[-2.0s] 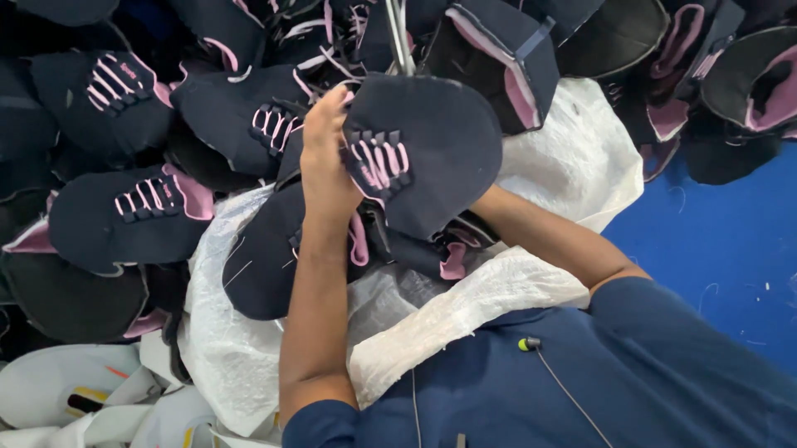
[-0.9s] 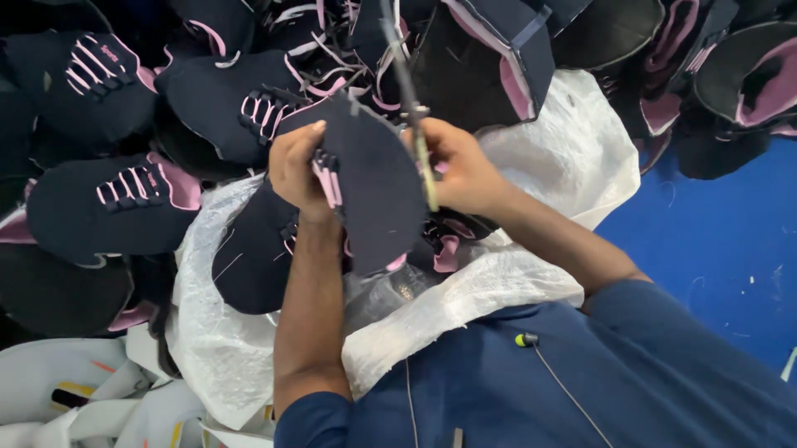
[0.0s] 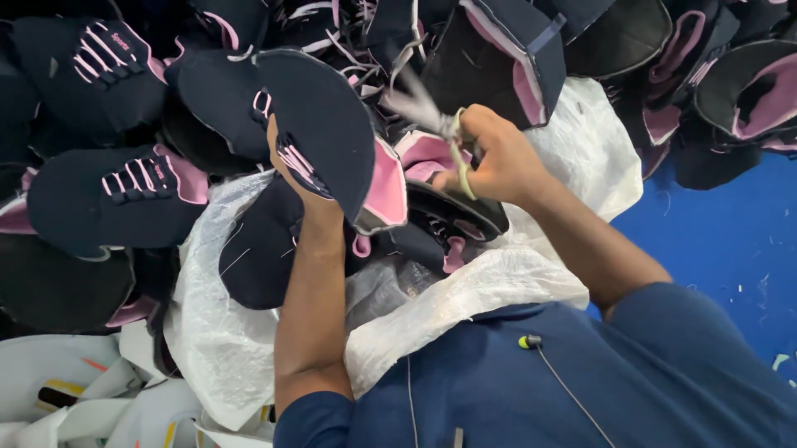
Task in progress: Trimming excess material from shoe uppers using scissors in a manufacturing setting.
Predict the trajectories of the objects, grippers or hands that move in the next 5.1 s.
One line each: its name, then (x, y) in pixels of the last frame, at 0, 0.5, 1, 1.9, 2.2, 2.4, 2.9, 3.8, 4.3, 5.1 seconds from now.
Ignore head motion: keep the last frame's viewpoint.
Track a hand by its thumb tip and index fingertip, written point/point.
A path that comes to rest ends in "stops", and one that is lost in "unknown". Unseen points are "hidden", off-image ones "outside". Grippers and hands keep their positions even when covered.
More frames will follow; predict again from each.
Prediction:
scissors with pale yellow handles: (446, 127) (416, 146) (412, 139) (405, 126) (409, 134) (398, 143) (473, 86) (401, 82) (397, 106) (460, 30)
navy shoe upper with pink lining: (330, 139) (323, 123) (341, 128) (241, 130) (225, 128) (233, 125) (381, 144) hidden hidden hidden
navy shoe upper with pink lining: (224, 102) (224, 102) (224, 102) (224, 102) (224, 102) (224, 102) (224, 102) (224, 102) (250, 108) (382, 58)
left hand: (354, 127)/(322, 99) (326, 127)/(286, 105) (322, 139)/(295, 122) (267, 103)/(250, 90) (257, 107)/(291, 106) (261, 104)/(280, 91) (383, 135)/(399, 135) (267, 65)/(252, 49) (210, 74)/(142, 66) (388, 139)/(382, 110)
right hand: (435, 171)/(453, 140) (416, 178)/(447, 162) (410, 174)/(436, 158) (404, 170)/(415, 165) (406, 179)/(429, 154) (401, 181)/(427, 163) (443, 147)/(440, 126) (396, 114)/(417, 101) (386, 129)/(415, 115) (417, 74)/(426, 65)

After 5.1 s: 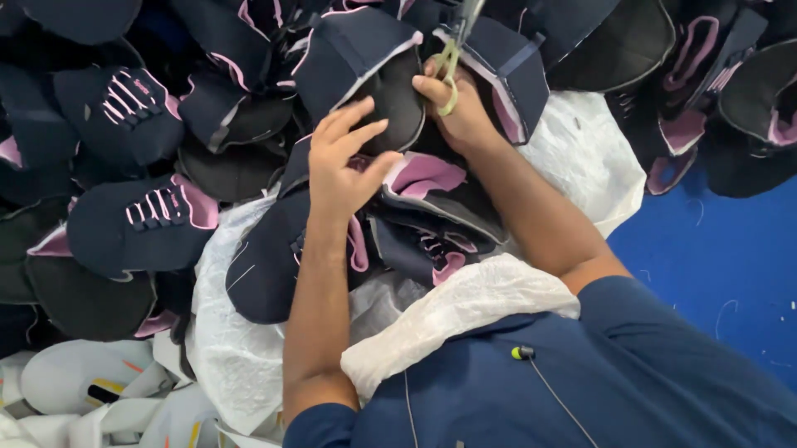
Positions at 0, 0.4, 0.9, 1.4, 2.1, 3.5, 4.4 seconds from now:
scissors with pale yellow handles: (456, 40) (459, 39) (430, 56) (406, 82) (391, 121) (401, 156) (401, 148)
navy shoe upper with pink lining: (361, 75) (369, 74) (366, 111) (372, 174) (338, 161) (343, 186) (326, 195)
left hand: (385, 149)/(376, 121) (358, 126)/(290, 74) (319, 135)/(331, 116) (322, 146)/(331, 102) (315, 136)/(310, 130) (300, 183)/(300, 178) (314, 141)/(318, 137)
right hand: (415, 85)/(425, 76) (421, 86)/(427, 75) (405, 121)/(411, 110) (404, 148)/(406, 137) (390, 170)/(392, 161) (412, 186)/(429, 168) (397, 183)/(426, 160)

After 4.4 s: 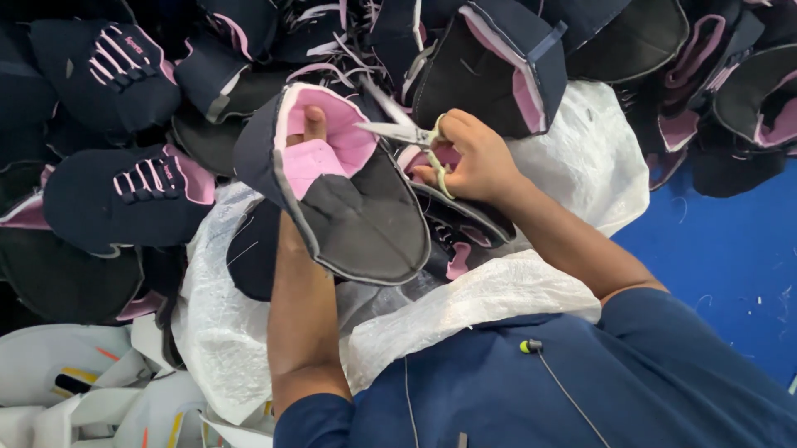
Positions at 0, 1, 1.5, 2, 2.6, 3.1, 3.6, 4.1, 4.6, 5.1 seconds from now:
scissors with pale yellow handles: (421, 137) (414, 134) (412, 128) (409, 136) (407, 146) (399, 141) (397, 135) (404, 135) (407, 151) (397, 137)
navy shoe upper with pink lining: (339, 180) (334, 178) (343, 164) (373, 134) (276, 129) (294, 141) (287, 99) (339, 83) (330, 104) (304, 102)
left hand: (327, 126)/(331, 122) (333, 130)/(329, 111) (333, 123)/(316, 95) (321, 111)/(298, 80) (319, 120)/(316, 103) (322, 126)/(310, 102) (325, 119)/(302, 85) (328, 115)/(296, 72) (334, 104)/(304, 66) (332, 112)/(319, 83)
right hand: (415, 172)/(445, 151) (409, 163)/(444, 158) (407, 162)/(440, 145) (428, 166)/(431, 141) (407, 182)/(434, 162) (399, 177)/(430, 158) (397, 181)/(431, 148) (401, 168)/(416, 161) (410, 178)/(434, 170) (406, 171)/(432, 157)

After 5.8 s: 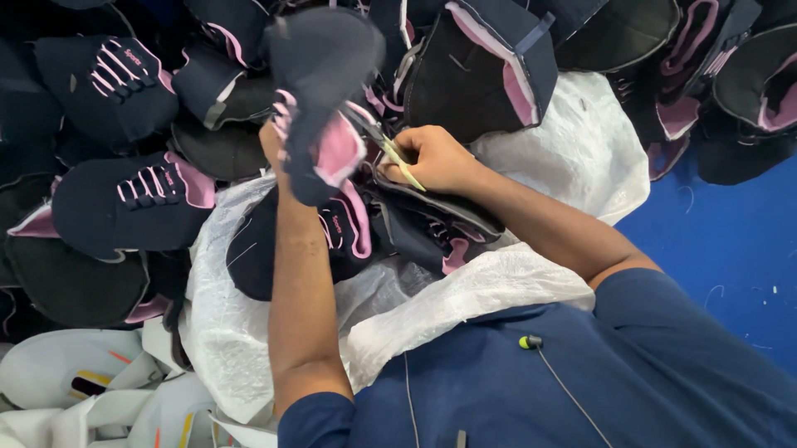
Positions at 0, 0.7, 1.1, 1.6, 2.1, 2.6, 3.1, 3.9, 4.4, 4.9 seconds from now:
scissors with pale yellow handles: (384, 142) (380, 130) (392, 118) (421, 85) (451, 104) (431, 127) (517, 72) (415, 158) (403, 148) (406, 149)
navy shoe upper with pink lining: (319, 102) (307, 121) (234, 115) (274, 128) (295, 136) (311, 161) (378, 121) (342, 195) (321, 191) (331, 179)
left hand: (301, 117)/(305, 102) (309, 113)/(322, 102) (299, 116)/(338, 137) (342, 125)/(368, 143) (336, 137)/(346, 135) (325, 139)/(313, 130) (323, 124)/(305, 117) (318, 129)/(314, 121) (290, 133)/(301, 124) (306, 129)/(304, 128)
right hand: (385, 171)/(393, 171) (375, 169)/(394, 171) (387, 165)/(399, 167) (399, 141)/(406, 124) (426, 148)/(431, 142) (421, 196)/(417, 152) (433, 142)/(446, 118) (404, 215)/(406, 205) (407, 187)/(435, 150) (407, 178)/(436, 162)

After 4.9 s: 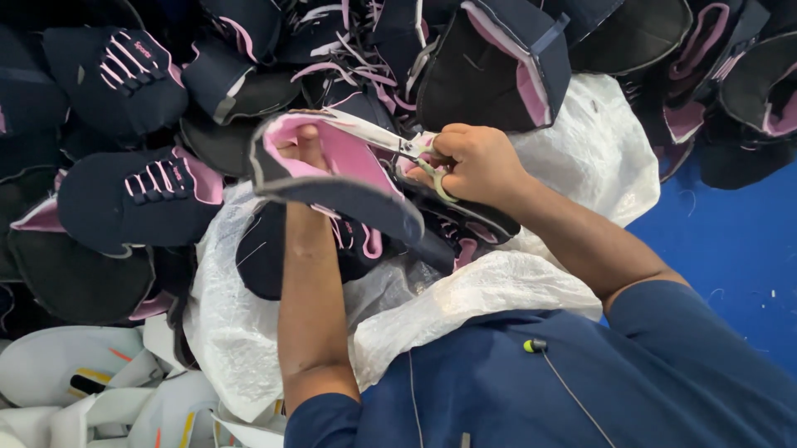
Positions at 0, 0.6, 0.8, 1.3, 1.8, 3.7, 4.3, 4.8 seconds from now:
scissors with pale yellow handles: (411, 148) (404, 145) (431, 110) (414, 81) (434, 41) (395, 50) (400, 38) (399, 7)
navy shoe upper with pink lining: (334, 177) (293, 177) (262, 169) (322, 159) (418, 113) (386, 123) (385, 106) (370, 70)
left hand: (310, 126)/(308, 125) (284, 130)/(313, 123) (261, 125)/(295, 113) (302, 139)/(359, 147) (384, 171)/(390, 187) outside/(562, 407) (450, 412)/(461, 385) (514, 447)/(515, 429)
right hand: (411, 178)/(440, 163) (402, 179)/(427, 169) (417, 162)/(427, 163) (388, 142)/(386, 117) (411, 110)/(396, 104) (383, 130)/(375, 109) (380, 108)/(370, 91) (373, 63)/(360, 63)

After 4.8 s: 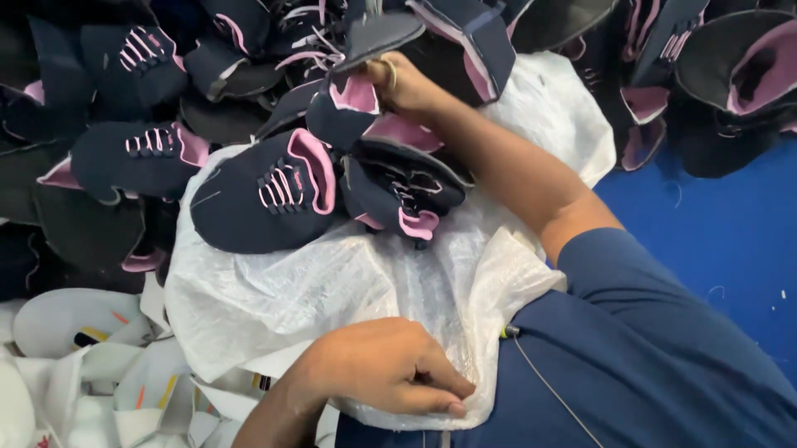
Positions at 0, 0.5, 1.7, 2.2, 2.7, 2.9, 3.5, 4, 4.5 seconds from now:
scissors with pale yellow handles: (377, 25) (374, 67) hidden (384, 101) (354, 92) (340, 111) (352, 112) (364, 110) (376, 103)
navy shoe upper with pink lining: (355, 81) (336, 140) (313, 125) (294, 131) (239, 134) (236, 146) (269, 182) (278, 176) (280, 166)
white woven plastic sack: (392, 292) (404, 360) stops
left hand: (453, 413)/(462, 403) (286, 210)/(277, 214) (270, 111)/(269, 92) (285, 127)/(286, 105) (288, 118)/(285, 97) (285, 127)/(281, 108) (281, 205)/(277, 191) (246, 175)/(241, 161) (245, 169)/(240, 155)
right hand: (356, 74)/(347, 75) (352, 91)/(365, 89) unknown

